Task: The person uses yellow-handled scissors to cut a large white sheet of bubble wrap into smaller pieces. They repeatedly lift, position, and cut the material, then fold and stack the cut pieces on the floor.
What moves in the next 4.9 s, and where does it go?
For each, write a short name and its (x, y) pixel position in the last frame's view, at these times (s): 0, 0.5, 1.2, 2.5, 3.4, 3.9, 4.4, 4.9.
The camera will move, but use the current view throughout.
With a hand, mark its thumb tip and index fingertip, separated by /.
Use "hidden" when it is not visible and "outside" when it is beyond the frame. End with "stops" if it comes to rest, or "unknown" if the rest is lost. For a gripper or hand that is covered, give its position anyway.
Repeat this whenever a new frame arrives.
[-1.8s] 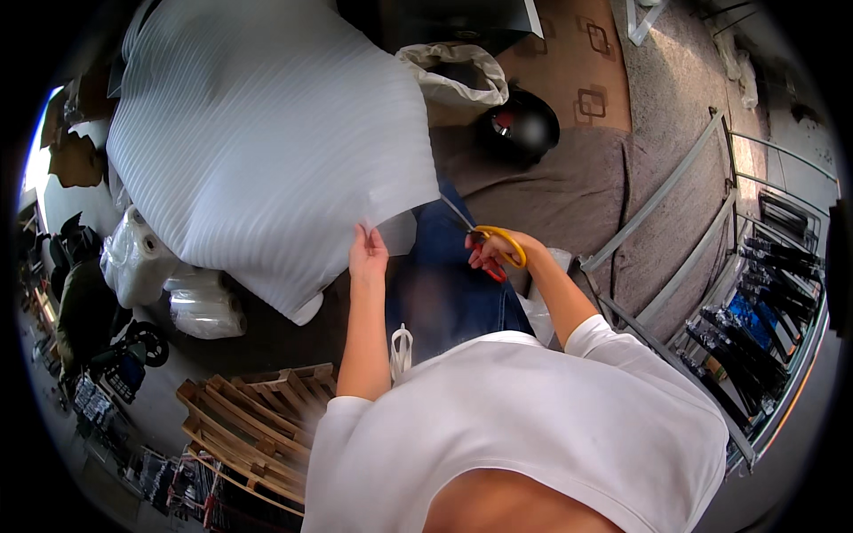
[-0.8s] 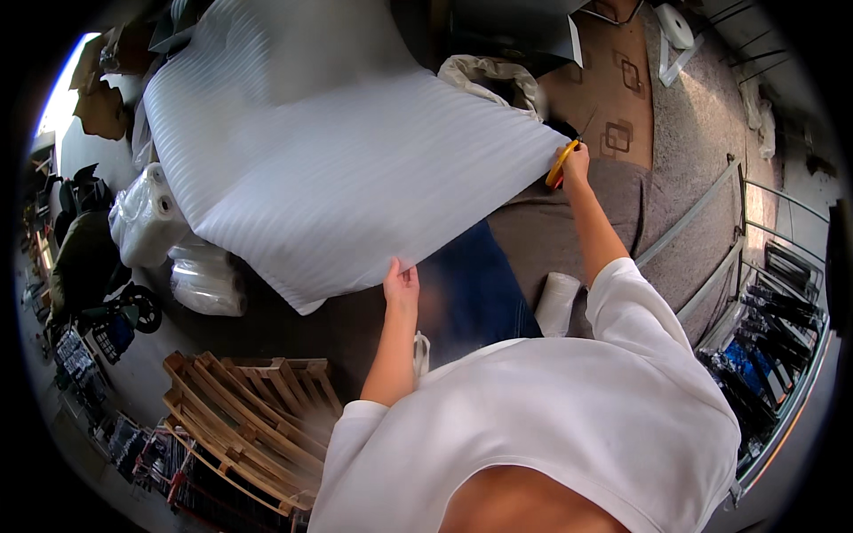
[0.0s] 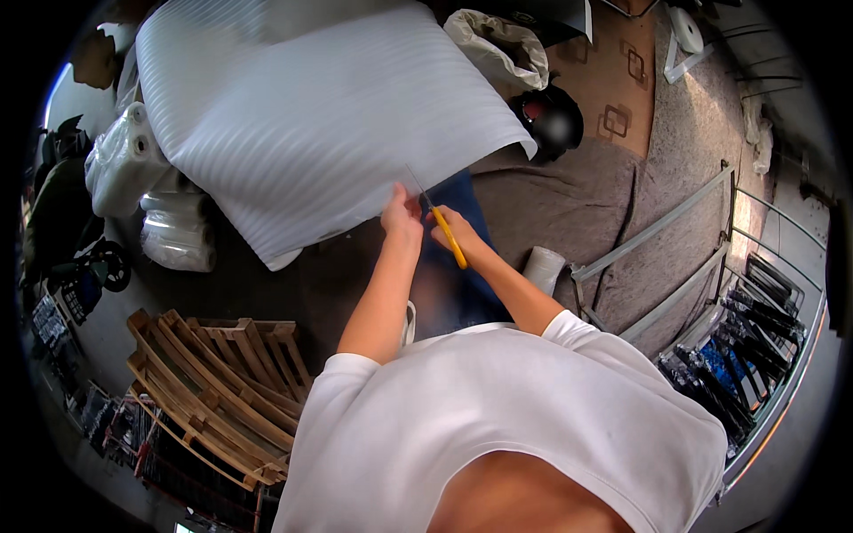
yellow and red handled scissors: (439, 219) (425, 228) (422, 218) (384, 127) (377, 132) (383, 121) (381, 129) (367, 141)
large white foam wrap sheet: (320, 120) (298, 120) (293, 130) (321, 124) (302, 88) (315, 85) (311, 97) (303, 116)
left hand: (396, 182)/(400, 186) (396, 197)/(399, 200) (403, 207)/(408, 210) (433, 281)/(432, 285) (354, 157)/(346, 129) (364, 139)/(366, 121) (364, 160)/(366, 143) (349, 176)/(354, 160)
right hand: (432, 226)/(430, 219) (409, 218)/(412, 236) (414, 195)/(407, 228) (370, 117)/(377, 136) (366, 141)/(367, 143) (369, 107)/(373, 137) (372, 113)/(374, 142) (359, 123)/(359, 149)

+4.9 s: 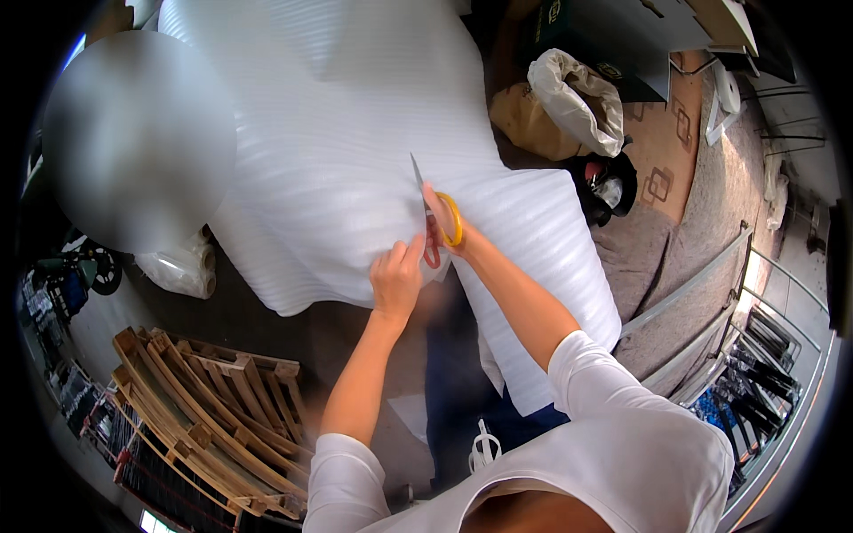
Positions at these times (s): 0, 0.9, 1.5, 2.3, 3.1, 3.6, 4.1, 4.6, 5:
yellow and red handled scissors: (435, 208) (411, 205) (436, 229) (423, 183) (401, 130) (402, 86) (376, 71) (361, 92) (369, 93)
large white foam wrap sheet: (353, 160) (314, 137) (312, 122) (315, 103) (308, 72) (296, 56) (311, 10) (311, 26) (306, 26)
left hand: (410, 256)/(421, 238) (397, 238)/(383, 199) (391, 221)/(395, 200) (395, 228)/(403, 200) (400, 238)/(412, 205) (407, 235)/(391, 197) (364, 87)/(352, 38) (316, 98)/(323, 80) (331, 102)/(335, 84)
right hand: (429, 182)/(422, 215) (400, 220)/(396, 223) (419, 221)/(423, 252) (410, 155)/(402, 198) (391, 102)/(376, 129) (380, 91)/(382, 95) (364, 69)/(367, 73) (346, 80)/(345, 102) (367, 63)/(348, 113)

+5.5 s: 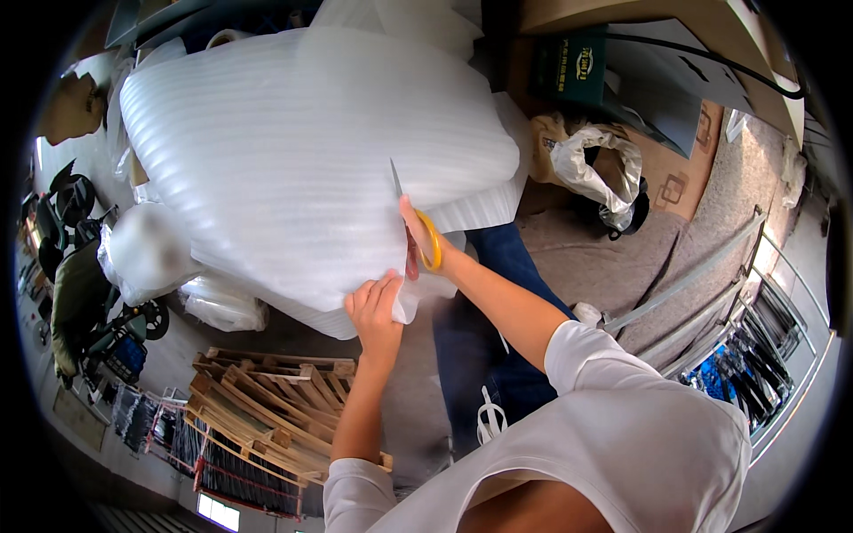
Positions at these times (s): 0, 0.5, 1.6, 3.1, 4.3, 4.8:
yellow and red handled scissors: (414, 221) (393, 125) (447, 5) (502, 157) outside (365, 338)
large white foam wrap sheet: (307, 167) (279, 176) (244, 248) (223, 197) (258, 315) (259, 334)
white foam wrap strip: hidden hidden (408, 124) (413, 166) (379, 44) (482, 223)
left hand: (398, 295)/(397, 281) (391, 323)/(388, 313) (298, 350)/(294, 340) (411, 279)/(415, 258) (307, 373)/(307, 362) (330, 417)/(334, 394)
right hand: (406, 196)/(397, 233) (380, 99)/(370, 124) (431, 3)/outside (476, 154)/(480, 150) (300, 22)/outside (338, 331)/(339, 331)

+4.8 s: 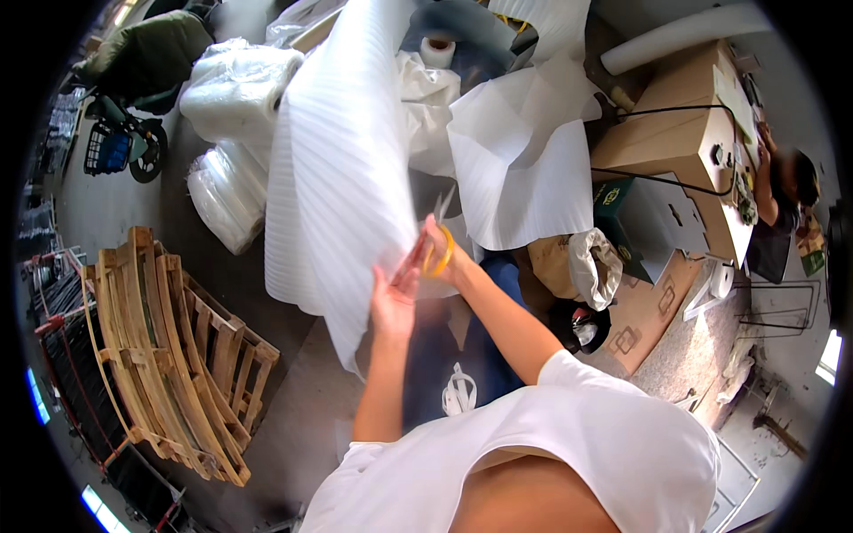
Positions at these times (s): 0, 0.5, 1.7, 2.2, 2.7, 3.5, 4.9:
yellow and red handled scissors: (439, 237) (558, 50) (571, 262) (502, 384) (446, 391) (393, 373) (352, 345)
large white foam wrap sheet: (344, 180) (394, 158) (439, 197) (416, 228) (386, 240) (389, 257) (358, 265)
left hand: (368, 269)/(388, 254) (402, 277)/(428, 264) (498, 373)/(510, 373) (400, 331)/(401, 327) (352, 331)/(351, 334) (353, 302)/(354, 303) (342, 341)/(341, 344)
right hand: (435, 211)/(414, 225) (550, 40)/(555, 37) (554, 264)/(565, 254) (484, 390)/(493, 372) (437, 381)/(436, 384) (385, 369)/(385, 371) (347, 335)/(344, 342)

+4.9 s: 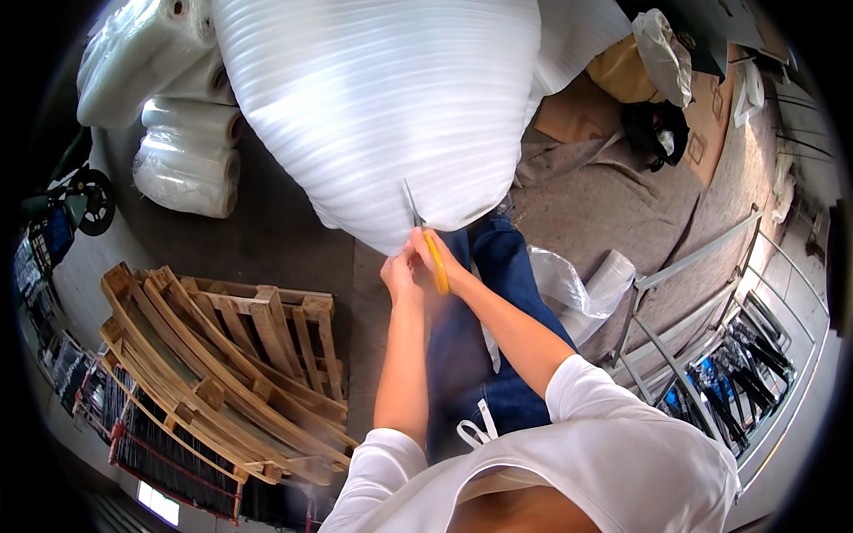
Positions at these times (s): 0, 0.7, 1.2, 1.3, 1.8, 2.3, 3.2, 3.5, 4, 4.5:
yellow and red handled scissors: (426, 240) (416, 217) (404, 208) (399, 201) (387, 149) (374, 64) (367, 40) (376, 26) (366, 24) (358, 23)
large white foam wrap sheet: (386, 107) (356, 111) (342, 101) (339, 99) (332, 88) (323, 33) outside outside outside outside
left hand: (409, 241)/(410, 247) (373, 229)/(388, 221) (378, 225)/(381, 220) (379, 231)/(380, 226) (392, 253)/(390, 249) (388, 286)/(388, 285) (340, 69)/(360, 73) (342, 22)/(377, 38) (338, 17)/(344, 25) (332, 31)/(337, 40)
right hand: (413, 229)/(411, 243) (399, 204)/(407, 224) (391, 194)/(394, 215) (390, 185)/(388, 211) (373, 128)/(378, 158) (361, 42)/(357, 73) (354, 26)/(357, 52) (362, 16)/(369, 41) (359, 5)/(352, 42) (348, 1)/(347, 39)

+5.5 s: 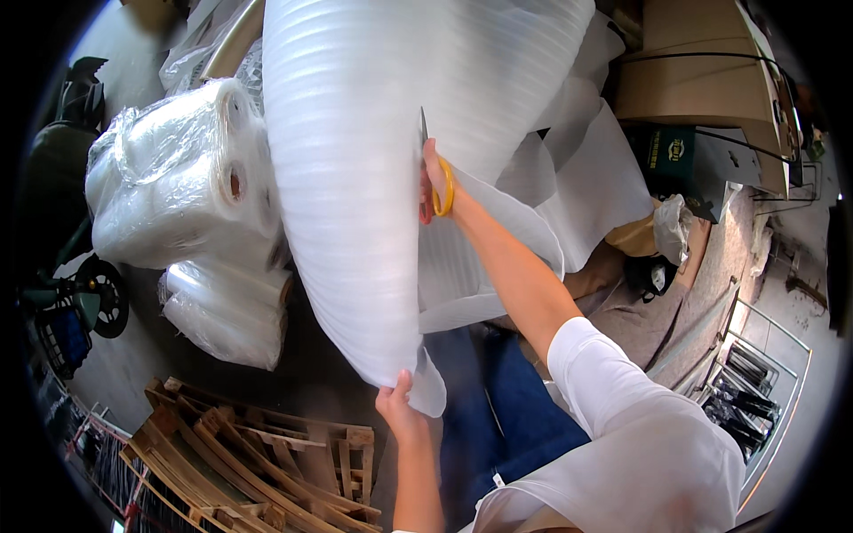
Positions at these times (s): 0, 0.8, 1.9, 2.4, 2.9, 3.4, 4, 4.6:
yellow and red handled scissors: (433, 171) (465, 175) (468, 128) (485, 89) (480, 35) outside outside (680, 235)
large white foam wrap sheet: (373, 153) (391, 111) (429, 52) (432, 32) (412, 14) outside (336, 50) (355, 14)
white foam wrap strip: hidden hidden hidden hidden hidden hidden (519, 103) (536, 62)
left hand: (404, 368)/(403, 371) (443, 160)/(446, 166) (432, 127)/(432, 141) (438, 137)/(411, 136) (399, 171)/(382, 161) (348, 208)/(334, 191) (257, 260)/(263, 255) (474, 108)/(471, 108)
right hand: (431, 137)/(424, 174) (454, 146)/(455, 181) (476, 89)/(442, 128) (503, 52)/(445, 74) (491, 4)/(448, 27) outside outside (672, 212)/(667, 228)

